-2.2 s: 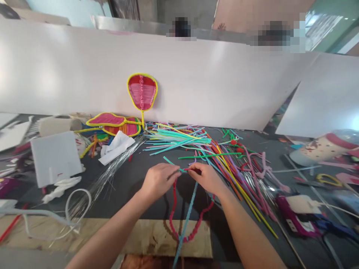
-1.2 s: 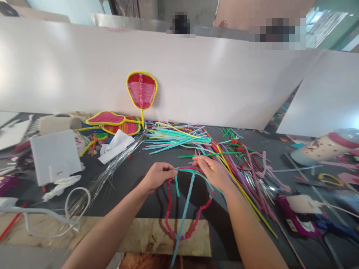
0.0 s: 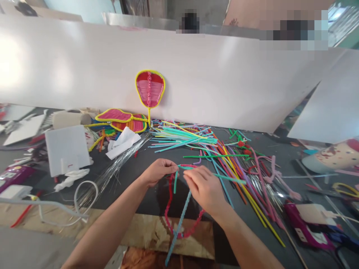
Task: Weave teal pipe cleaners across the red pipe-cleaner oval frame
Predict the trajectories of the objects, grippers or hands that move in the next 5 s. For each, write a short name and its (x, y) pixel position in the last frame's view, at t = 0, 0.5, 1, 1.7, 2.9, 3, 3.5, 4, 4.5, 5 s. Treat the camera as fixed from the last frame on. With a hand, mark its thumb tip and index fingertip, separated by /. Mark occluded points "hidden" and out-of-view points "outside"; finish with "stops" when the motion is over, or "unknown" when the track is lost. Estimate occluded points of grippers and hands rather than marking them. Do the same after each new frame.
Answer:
red pipe-cleaner oval frame with blue stem: (185, 205) (187, 206) (183, 203) (185, 204) (183, 204) (183, 207) (176, 201) (171, 205) (166, 201) (165, 199)
pair of teal pipe cleaners: (194, 169) (186, 171) (186, 168) (185, 168) (181, 171) (187, 172) (189, 173) (190, 178) (182, 174) (183, 173)
left hand: (180, 167)/(178, 172) (184, 171)/(181, 177) (185, 180)/(187, 170) (183, 167)/(181, 171) (172, 152)/(171, 148) (185, 172)/(187, 166) (174, 165)/(175, 167) (183, 172)/(186, 173) (173, 168)/(175, 168) (172, 164)/(173, 165)
right hand: (187, 176)/(182, 175) (190, 171)/(186, 170) (192, 169)/(188, 168) (193, 169)/(188, 168) (192, 172)/(190, 172) (189, 175)/(186, 174) (191, 175)/(188, 173) (188, 175)/(185, 174) (186, 182)/(184, 183) (188, 179)/(186, 180)

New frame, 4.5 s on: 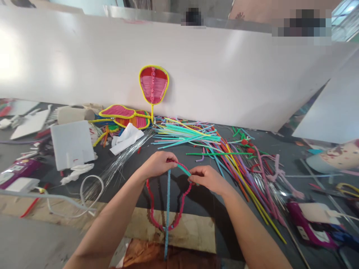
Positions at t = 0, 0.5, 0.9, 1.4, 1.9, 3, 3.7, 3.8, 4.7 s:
red pipe-cleaner oval frame with blue stem: (169, 197) (169, 194) (170, 194) (169, 196) (167, 191) (172, 193) (179, 188) (180, 189) (190, 195)
pair of teal pipe cleaners: (185, 170) (186, 169) (187, 168) (189, 172) (185, 169) (189, 168) (176, 160) (176, 161) (183, 165)
left hand: (177, 164)/(178, 164) (175, 161)/(176, 161) (177, 161)/(179, 161) (188, 167)/(189, 169) (182, 162)/(183, 166) (186, 163)/(187, 165) (175, 159)/(176, 160) (176, 159)/(177, 161) (181, 167)/(180, 167)
right hand: (189, 178)/(187, 179) (192, 175)/(189, 176) (193, 176)/(191, 178) (191, 173)/(189, 175) (187, 169)/(182, 169) (190, 165)/(187, 162) (197, 161)/(192, 161) (200, 157)/(196, 159) (196, 164)/(196, 168)

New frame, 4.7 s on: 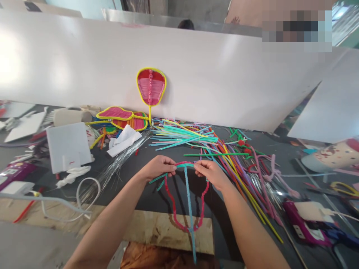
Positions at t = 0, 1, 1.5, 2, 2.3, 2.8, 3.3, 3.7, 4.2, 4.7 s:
red pipe-cleaner oval frame with blue stem: (188, 196) (173, 185) (166, 181) (168, 184) (174, 181) (182, 175) (183, 187) stops
pair of teal pipe cleaners: (181, 167) (171, 155) (161, 152) (163, 154) (169, 152) (179, 150) (177, 161) stops
left hand: (179, 168)/(178, 169) (192, 183)/(196, 179) (189, 174)/(190, 172) (191, 177)/(190, 174) (190, 174)/(191, 173) (165, 157)/(169, 156) (171, 202)/(178, 195) (184, 232)/(193, 210) (185, 236)/(192, 211) (185, 236)/(191, 211)
right hand: (194, 165)/(193, 169) (194, 163)/(193, 167) (192, 164)/(189, 163) (191, 165)/(188, 163) (193, 163)/(193, 166) (200, 162)/(200, 165) (207, 170)/(202, 167) (201, 185)/(195, 185) (202, 183)/(197, 185) (200, 185)/(195, 186)

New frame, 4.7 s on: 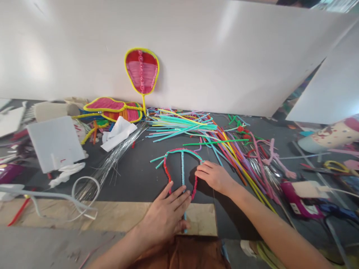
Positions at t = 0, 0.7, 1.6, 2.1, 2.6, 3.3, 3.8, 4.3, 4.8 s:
red pipe-cleaner oval frame with blue stem: (183, 174) (184, 176) (183, 176) (183, 177) (182, 177) (182, 176) (184, 178) (183, 178) (178, 184)
pair of teal pipe cleaners: (176, 151) (176, 151) (176, 151) (176, 151) (176, 151) (176, 151) (177, 153) (173, 154) (195, 163)
left hand: (189, 223)/(193, 199) (171, 200)/(179, 197) (180, 199)/(180, 201) (179, 200)/(179, 204) (185, 203)/(191, 200) (185, 204)/(190, 201) (176, 182)/(186, 175) (192, 160)/(199, 154) (197, 164)/(198, 163)
right hand: (200, 174)/(195, 175) (203, 183)/(195, 179) (192, 199)/(189, 200) (192, 202)/(187, 202) (200, 175)/(195, 174) (198, 193)/(192, 191) (211, 170)/(203, 167) (204, 160)/(200, 162) (205, 161)/(201, 158)

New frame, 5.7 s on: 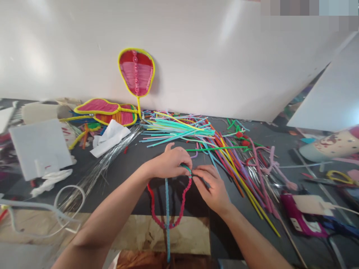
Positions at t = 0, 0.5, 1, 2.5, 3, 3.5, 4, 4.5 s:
red pipe-cleaner oval frame with blue stem: (168, 195) (169, 195) (170, 191) (171, 200) (175, 182) (181, 167) (192, 166) (188, 170)
pair of teal pipe cleaners: (187, 169) (188, 168) (184, 163) (181, 159) (171, 148) (173, 137) (186, 137) (180, 140)
left hand: (189, 173)/(190, 172) (190, 170)/(190, 172) (189, 165)/(189, 166) (189, 172)/(191, 159) (163, 157)/(159, 144) (158, 158)/(154, 148) (169, 170)/(169, 158) (180, 205)/(183, 192)
right hand: (196, 178)/(191, 174) (193, 180)/(190, 175) (188, 179)/(193, 161) (187, 180)/(193, 162) (191, 170)/(195, 162) (202, 154)/(204, 149) (210, 156)/(213, 153) (208, 159)/(211, 156)

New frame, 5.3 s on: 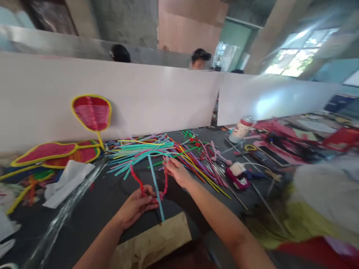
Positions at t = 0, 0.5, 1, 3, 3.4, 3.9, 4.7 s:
smartphone in orange-edged case: (258, 157) (262, 158) (266, 158) (179, 119) (178, 122) stops
left hand: (156, 198)/(153, 194) (154, 191)/(151, 184) (153, 189)/(151, 184) (149, 194)/(151, 190) stops
right hand: (167, 165)/(167, 161) (231, 152)/(227, 145) (268, 162)/(275, 159) (174, 127)/(189, 120) (172, 130)/(187, 124) (171, 135)/(174, 131) (182, 136)/(183, 130)

